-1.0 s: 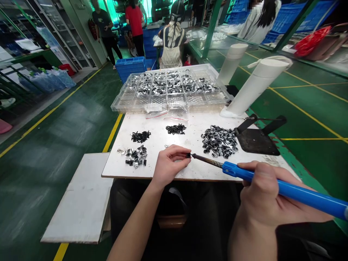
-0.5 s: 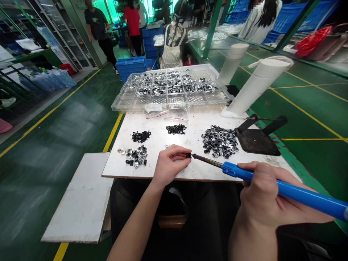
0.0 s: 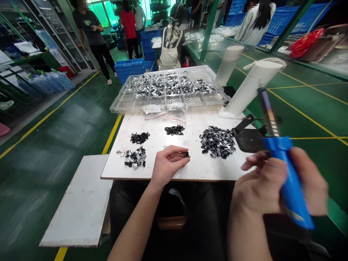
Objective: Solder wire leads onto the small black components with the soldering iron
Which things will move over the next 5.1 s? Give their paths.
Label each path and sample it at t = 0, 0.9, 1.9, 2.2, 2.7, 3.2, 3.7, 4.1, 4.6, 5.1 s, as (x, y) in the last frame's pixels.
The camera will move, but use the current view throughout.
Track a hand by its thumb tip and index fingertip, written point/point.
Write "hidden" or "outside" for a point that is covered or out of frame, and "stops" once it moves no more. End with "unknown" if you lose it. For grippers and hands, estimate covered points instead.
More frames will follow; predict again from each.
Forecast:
blue soldering iron: (283, 159) (263, 150) (241, 146) (239, 146) (237, 147) (244, 146) (242, 148) (243, 147) (242, 147) (240, 145)
small black component: (186, 154) (211, 138) (219, 149) (217, 150) (215, 152) (206, 157) (208, 154) (209, 155) (209, 155) (206, 154)
left hand: (193, 160)/(190, 152) (214, 141)/(220, 134) (224, 155)/(222, 146) (220, 154)/(212, 145) (219, 154)/(209, 144) (206, 157)/(205, 150) (201, 161)/(210, 151) (203, 159)/(211, 153) (204, 159)/(213, 156) (202, 156)/(207, 154)
right hand: (292, 171)/(306, 163) (261, 148)/(262, 140) (222, 148)/(228, 145) (219, 149)/(228, 146) (217, 151)/(228, 148) (235, 148)/(233, 143) (211, 159)/(226, 152) (213, 159)/(226, 152) stops

